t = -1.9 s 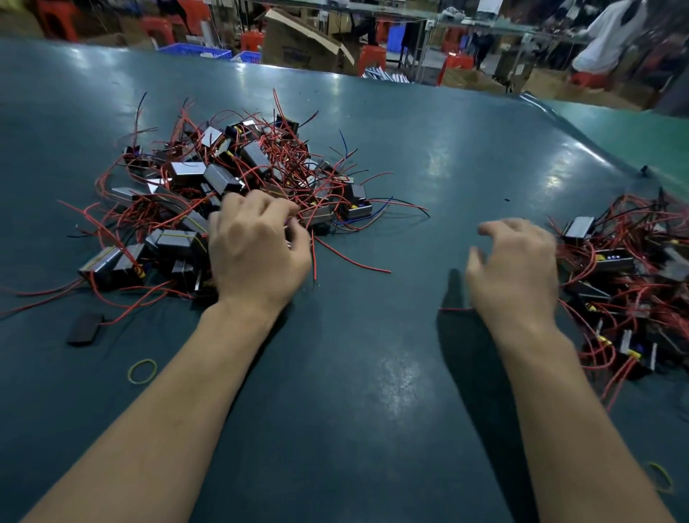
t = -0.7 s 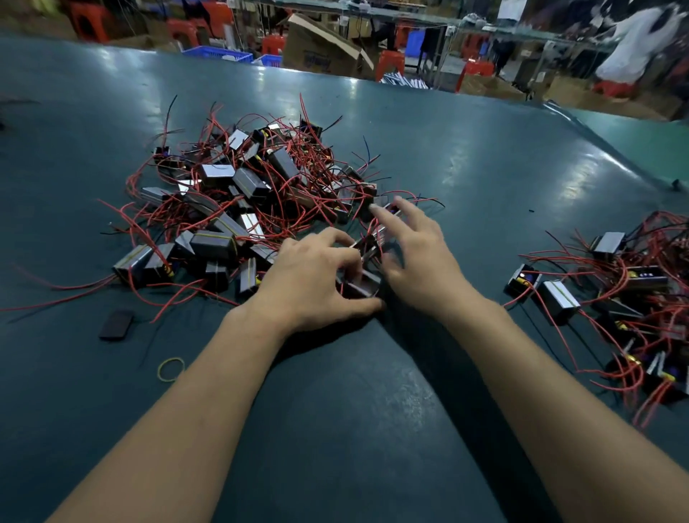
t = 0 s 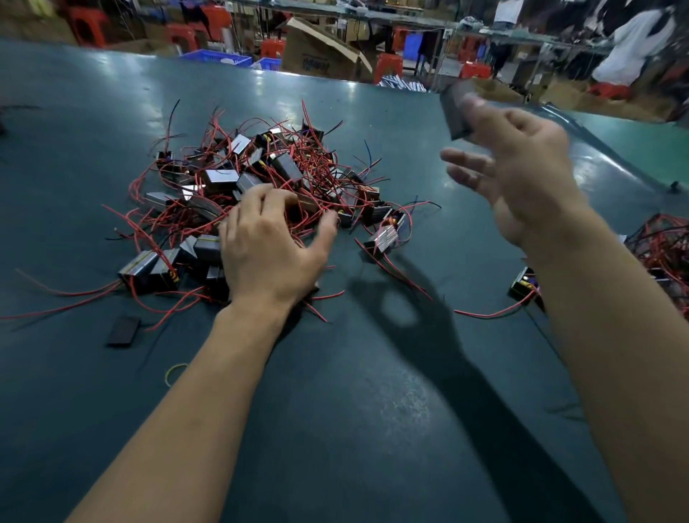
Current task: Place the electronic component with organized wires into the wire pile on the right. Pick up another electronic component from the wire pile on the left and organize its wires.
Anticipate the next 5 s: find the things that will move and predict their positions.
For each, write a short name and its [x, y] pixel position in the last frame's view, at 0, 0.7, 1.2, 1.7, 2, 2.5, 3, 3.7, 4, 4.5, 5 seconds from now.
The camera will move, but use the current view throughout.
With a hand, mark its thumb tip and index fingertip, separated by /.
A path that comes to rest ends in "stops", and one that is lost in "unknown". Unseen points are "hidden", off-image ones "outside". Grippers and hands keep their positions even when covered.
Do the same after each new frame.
black and silver module with red wires: [458, 108] [443, 234] [476, 232] [447, 310] [411, 321] [403, 325] [396, 339] [383, 351] [375, 334] [370, 339] [365, 336]
black and silver module with red wires: hidden [245, 198] [408, 272] [369, 299] [371, 299] [365, 316] [366, 319] hidden hidden hidden hidden
left hand: [328, 210]/[294, 201] [282, 192]/[232, 161] [402, 277]/[398, 240] [377, 256]/[388, 244] [384, 252]/[390, 243] [372, 254]/[386, 248] [390, 251]/[393, 255] [391, 247]/[392, 251] [386, 241]/[384, 248] [399, 253]/[401, 261] [389, 246]/[394, 254]
right hand: [462, 99]/[463, 118] [449, 233]/[468, 224] [495, 239]/[490, 217] [451, 296]/[426, 248] [409, 290]/[415, 207] [418, 250]/[420, 236] [415, 258]/[418, 257] [400, 255]/[410, 254] [409, 249]/[409, 257] [423, 243]/[419, 255] [411, 254]/[415, 257]

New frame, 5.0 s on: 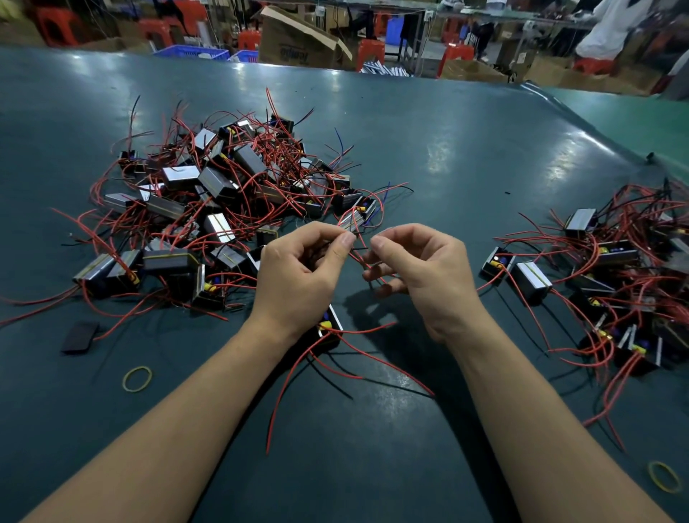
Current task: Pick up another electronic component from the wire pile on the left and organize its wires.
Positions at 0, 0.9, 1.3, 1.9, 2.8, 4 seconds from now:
left hand: [348, 234]/[353, 242] [343, 243]/[348, 248] [347, 244]/[354, 249] [342, 239]/[347, 247] [354, 249]/[359, 258] [357, 248]/[362, 256]
right hand: [371, 242]/[373, 244] [367, 246]/[369, 253] [372, 244]/[371, 251] [361, 258]/[370, 262] [379, 246]/[381, 260] [375, 230]/[373, 274]

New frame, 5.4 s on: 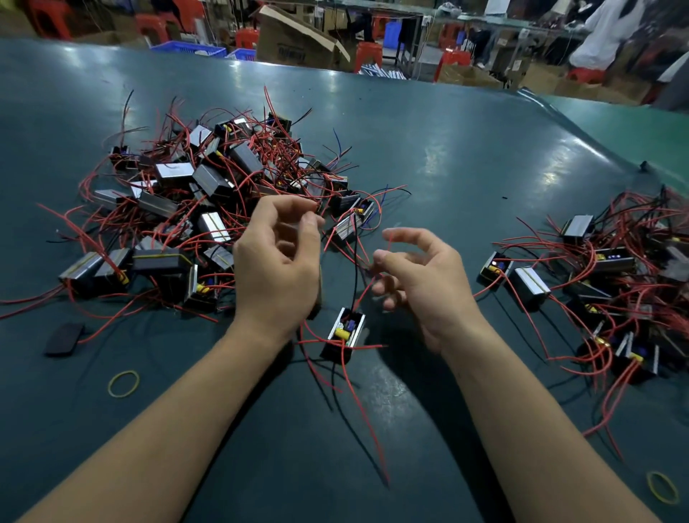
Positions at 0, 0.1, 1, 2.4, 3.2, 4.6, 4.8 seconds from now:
black and silver module with red wires: [346, 331] [344, 327] [344, 343] [338, 339] [338, 338] [336, 344] [337, 345]
left hand: [311, 213]/[313, 210] [327, 223]/[329, 222] [355, 240]/[356, 236] [351, 240]/[353, 238] [354, 247]/[358, 246] [352, 253]/[358, 252] [350, 253]/[358, 250]
right hand: [376, 255]/[379, 245] [383, 251]/[387, 243] [362, 244]/[365, 240] [365, 239]/[368, 237] [367, 243]/[365, 243] [368, 238]/[372, 275] [356, 253]/[367, 266]

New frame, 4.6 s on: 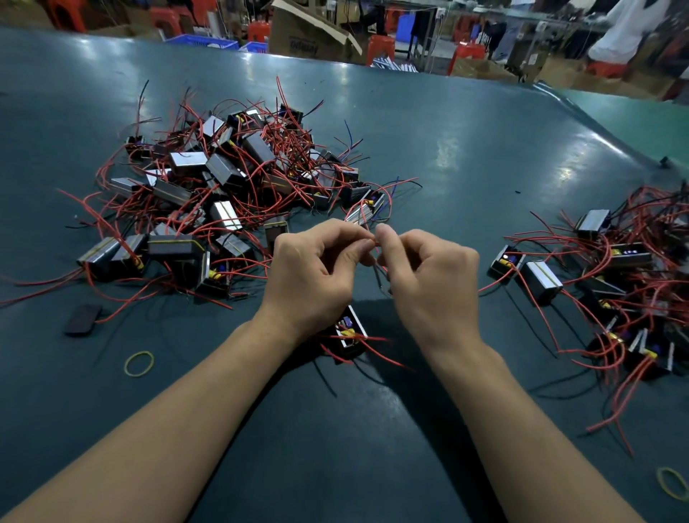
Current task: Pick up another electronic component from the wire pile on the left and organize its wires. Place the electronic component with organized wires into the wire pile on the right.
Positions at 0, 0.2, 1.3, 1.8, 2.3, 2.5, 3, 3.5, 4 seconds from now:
black and silver module with red wires: [347, 331] [347, 333] [355, 278] hidden hidden hidden hidden hidden hidden
black and silver module with red wires: hidden hidden hidden [304, 244] [333, 231] [342, 235] [319, 257] [336, 275] [350, 319]
black and silver module with red wires: hidden hidden hidden hidden hidden hidden hidden [274, 182] [403, 229]
left hand: [364, 242]/[370, 241] [362, 242]/[370, 239] [329, 206]/[330, 250] [310, 244]/[311, 206] [326, 231]/[321, 219] [354, 247]/[331, 228] [238, 212]/[206, 195] [281, 178]/[261, 143] [367, 236]/[367, 219]
right hand: [380, 227]/[383, 264] [368, 242]/[378, 255] [342, 277]/[350, 260] [492, 220]/[525, 202] [417, 217]/[423, 204] [351, 273]/[350, 242] [365, 247]/[359, 249] [373, 238]/[366, 246] [402, 207]/[397, 209]

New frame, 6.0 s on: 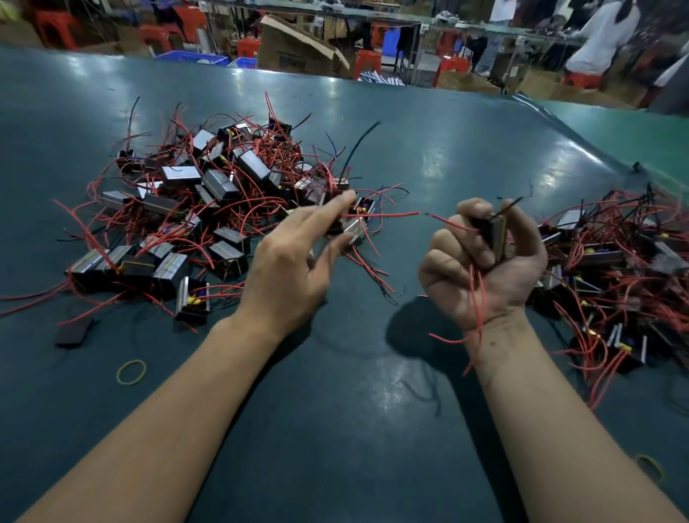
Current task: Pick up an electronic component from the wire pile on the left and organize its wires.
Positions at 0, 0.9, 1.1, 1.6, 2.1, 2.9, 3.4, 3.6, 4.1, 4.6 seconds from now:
black and silver module with red wires: [336, 219] [326, 316] [323, 318] [322, 313] [321, 308] [326, 305] [341, 317] [342, 318] [344, 311] [346, 304]
black and silver module with red wires: [490, 235] [407, 255] [396, 269] [460, 240] [398, 257] [378, 284] [362, 281] [360, 289] [356, 306] [368, 283]
left hand: [346, 233]/[346, 192] [335, 233]/[316, 266] [346, 253]/[330, 263] [352, 257]/[338, 272] [330, 240]/[334, 243] [321, 232]/[325, 207] [320, 281]/[338, 265] [338, 260]/[338, 262] [404, 297]/[404, 255] [360, 236]/[358, 239]
right hand: [488, 196]/[465, 213] [384, 229]/[382, 229] [376, 245]/[375, 236] [454, 208]/[457, 207] [404, 217]/[402, 225] [386, 243]/[368, 228] [339, 302]/[331, 265] [339, 283]/[338, 276] [374, 252]/[374, 240] [382, 229]/[376, 225]

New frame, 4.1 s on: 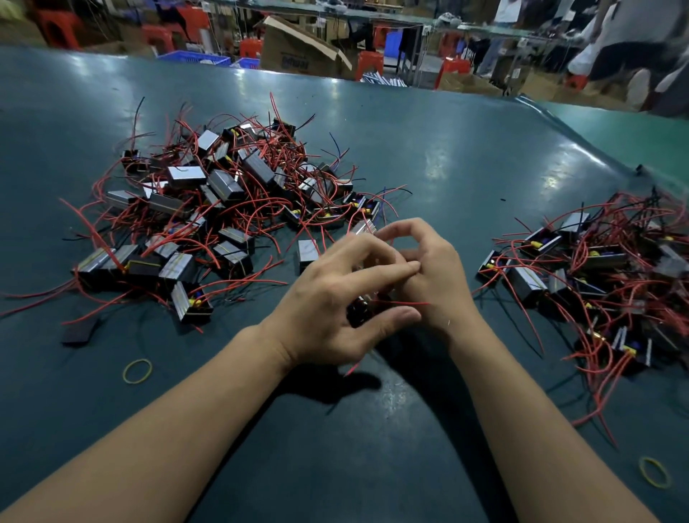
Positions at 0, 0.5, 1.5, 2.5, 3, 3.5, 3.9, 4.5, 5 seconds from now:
black and silver module with red wires: [362, 307] [374, 284] [357, 283] [355, 288] [348, 288] hidden hidden hidden hidden
left hand: [410, 298]/[411, 257] [367, 237]/[364, 240] [374, 242]/[374, 240] [372, 246]/[377, 229] [364, 245]/[371, 232] [356, 242]/[364, 240] [361, 252]/[367, 247] [352, 245]/[358, 245] [367, 251]/[373, 248]
right hand: [380, 254]/[380, 241] [388, 231]/[382, 227] [375, 234]/[372, 239] [390, 232]/[393, 234] [391, 232]/[394, 234] [383, 232]/[382, 235] [384, 241]/[384, 252] [394, 255]/[392, 233] [391, 234]/[397, 263]

